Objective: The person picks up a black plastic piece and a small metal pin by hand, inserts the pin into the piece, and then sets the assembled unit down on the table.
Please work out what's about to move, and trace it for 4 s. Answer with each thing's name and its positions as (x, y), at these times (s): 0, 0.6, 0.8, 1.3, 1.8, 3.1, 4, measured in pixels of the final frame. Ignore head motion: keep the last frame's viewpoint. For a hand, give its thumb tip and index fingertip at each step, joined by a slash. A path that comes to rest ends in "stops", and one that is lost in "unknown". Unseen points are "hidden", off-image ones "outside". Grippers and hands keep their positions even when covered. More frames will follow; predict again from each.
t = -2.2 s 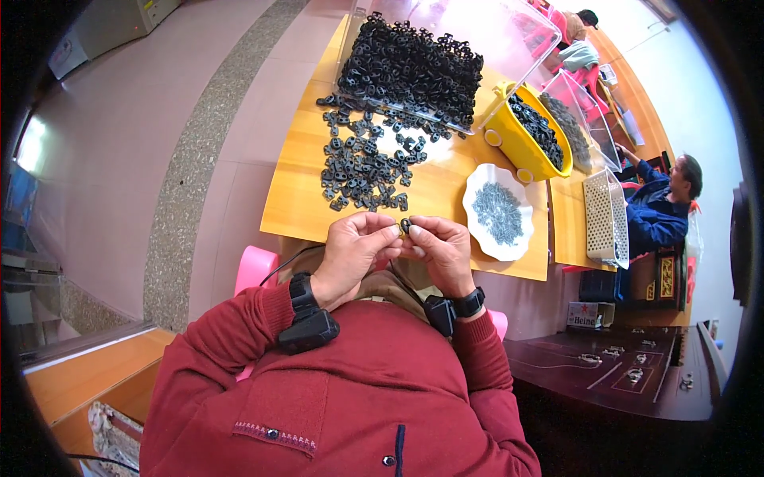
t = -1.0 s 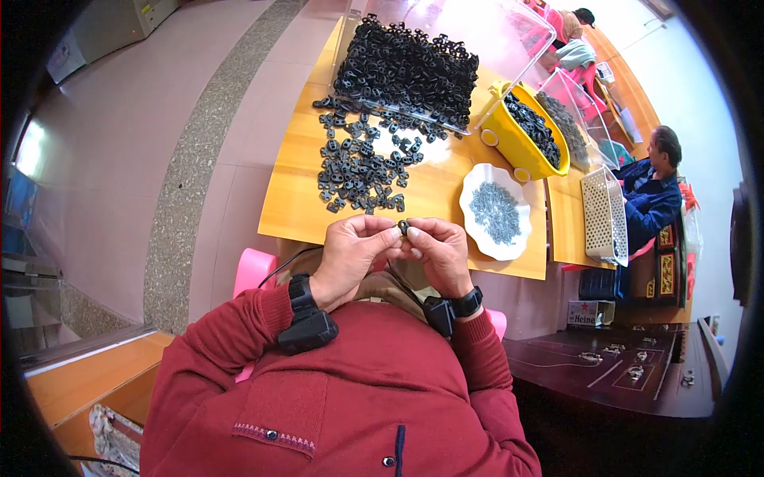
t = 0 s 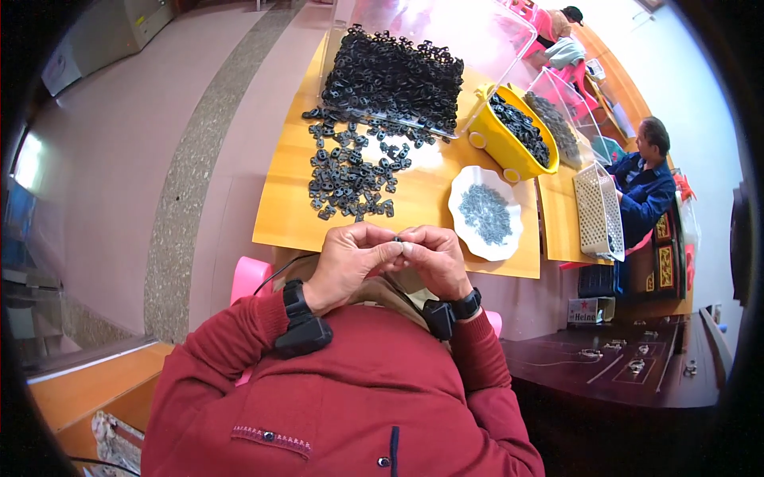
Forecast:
black plastic piece: (398, 240) (403, 242) (460, 201) hidden hidden hidden hidden
left hand: (396, 245)/(398, 239) (393, 240)/(394, 235) (389, 240)/(390, 237) (389, 242)/(391, 240) (383, 235)/(384, 232) (382, 231)/(383, 234) unknown
right hand: (408, 245)/(401, 241) (408, 251)/(403, 237) (467, 206)/(462, 198) (505, 170)/(503, 165) (403, 222)/(405, 207) (421, 212)/(421, 202) (463, 215)/(465, 205)

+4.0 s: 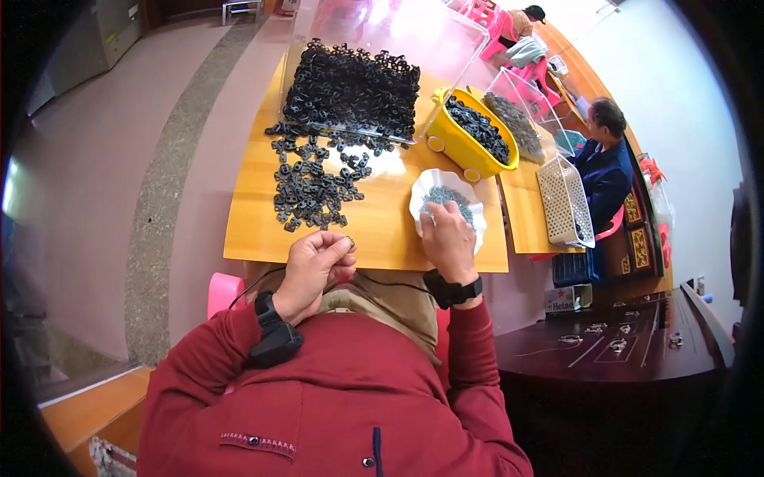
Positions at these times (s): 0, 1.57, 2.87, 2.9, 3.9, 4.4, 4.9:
small black plastic insert: hidden hidden (355, 246) (355, 246) (361, 251) (361, 254) (366, 258)
small metal pin: hidden hidden (443, 213) (443, 212) (365, 252) (364, 255) (368, 257)
right hand: (427, 218)/(429, 208) (440, 219)/(441, 221) (448, 219)/(445, 214) (447, 219)/(445, 213) (373, 253)/(373, 246) (372, 257)/(374, 249) (374, 259)/(371, 253)

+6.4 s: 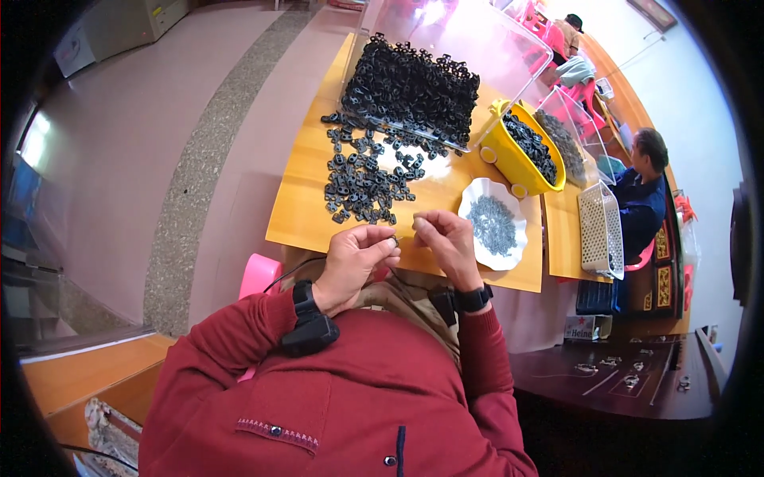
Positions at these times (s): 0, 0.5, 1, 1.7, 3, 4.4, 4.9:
small black plastic insert: (395, 240) (389, 233) (391, 234) (387, 227) (388, 229) (391, 232) (394, 236)
black plastic piece: hidden (400, 169) (391, 166) (404, 189) (404, 232) stops
right hand: (419, 222)/(415, 222) (406, 177)/(407, 172) (403, 175)/(396, 163) (413, 189)/(404, 193) (407, 242)/(406, 227) (412, 240)/(405, 230) (415, 239)/(409, 227)

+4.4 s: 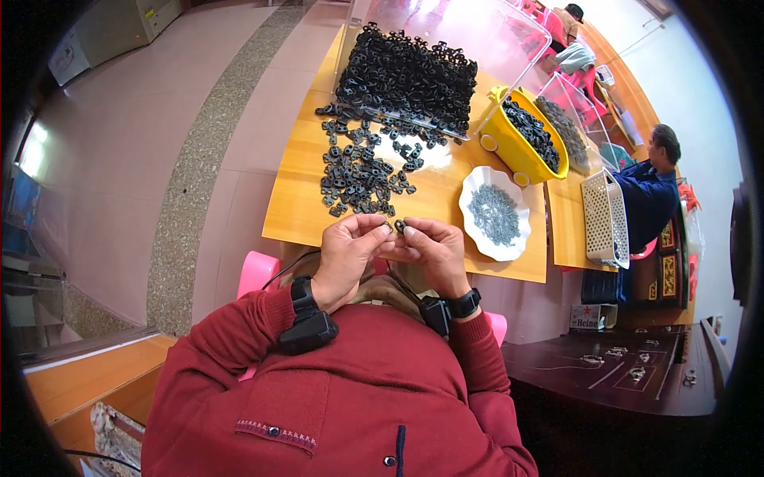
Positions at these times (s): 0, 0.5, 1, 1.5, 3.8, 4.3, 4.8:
left hand: (384, 228)/(385, 221) (387, 230)/(389, 225) (387, 231)/(388, 227) (391, 233)/(392, 228) (392, 233)/(392, 230) (397, 235)/(397, 229) (405, 241)/(408, 230)

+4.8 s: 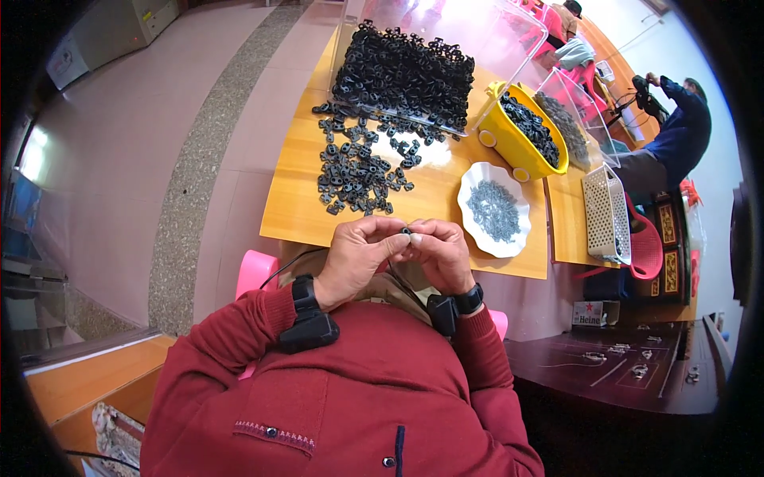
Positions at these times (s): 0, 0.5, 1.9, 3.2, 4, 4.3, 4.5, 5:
left hand: (403, 238)/(406, 227) (400, 232)/(403, 226) (395, 239)/(397, 235) (381, 225)/(384, 223) (387, 227)/(392, 233) stops
right hand: (419, 235)/(411, 229) (416, 233)/(409, 225) (493, 233)/(494, 228) (398, 214)/(398, 210) (398, 243)/(398, 233) (399, 246)/(404, 240) (410, 246)/(416, 240) (492, 235)/(495, 228)

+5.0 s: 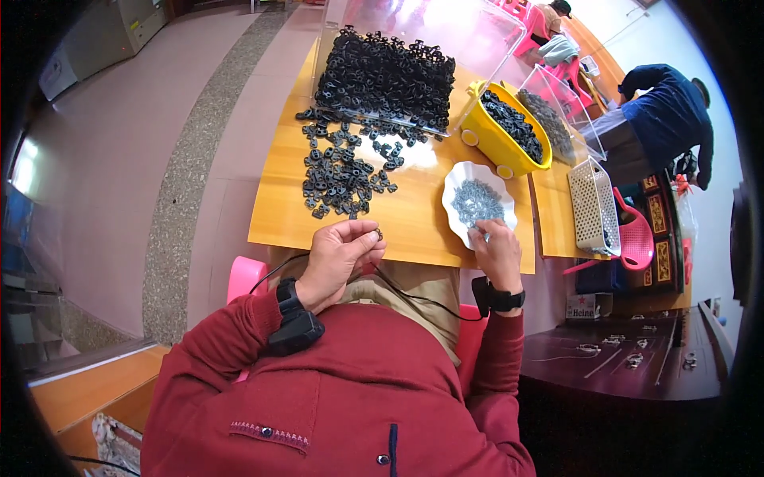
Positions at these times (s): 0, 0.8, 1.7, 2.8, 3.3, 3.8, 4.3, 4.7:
small black plastic insert: (380, 234) (379, 234) (381, 238) (402, 247) (399, 251) (399, 252) (399, 248) hidden
small metal pin: hidden hidden (480, 211) (404, 245) (402, 248) (401, 251) (401, 248) hidden
left hand: (373, 234)/(376, 229) (375, 237)/(375, 230) (376, 239)/(379, 234) (396, 249)/(403, 253) stops
right hand: (477, 232)/(479, 225) (475, 222)/(476, 218) (482, 217)/(483, 217) (411, 244)/(414, 248) (409, 248)/(409, 251) (407, 252)/(407, 254) stops

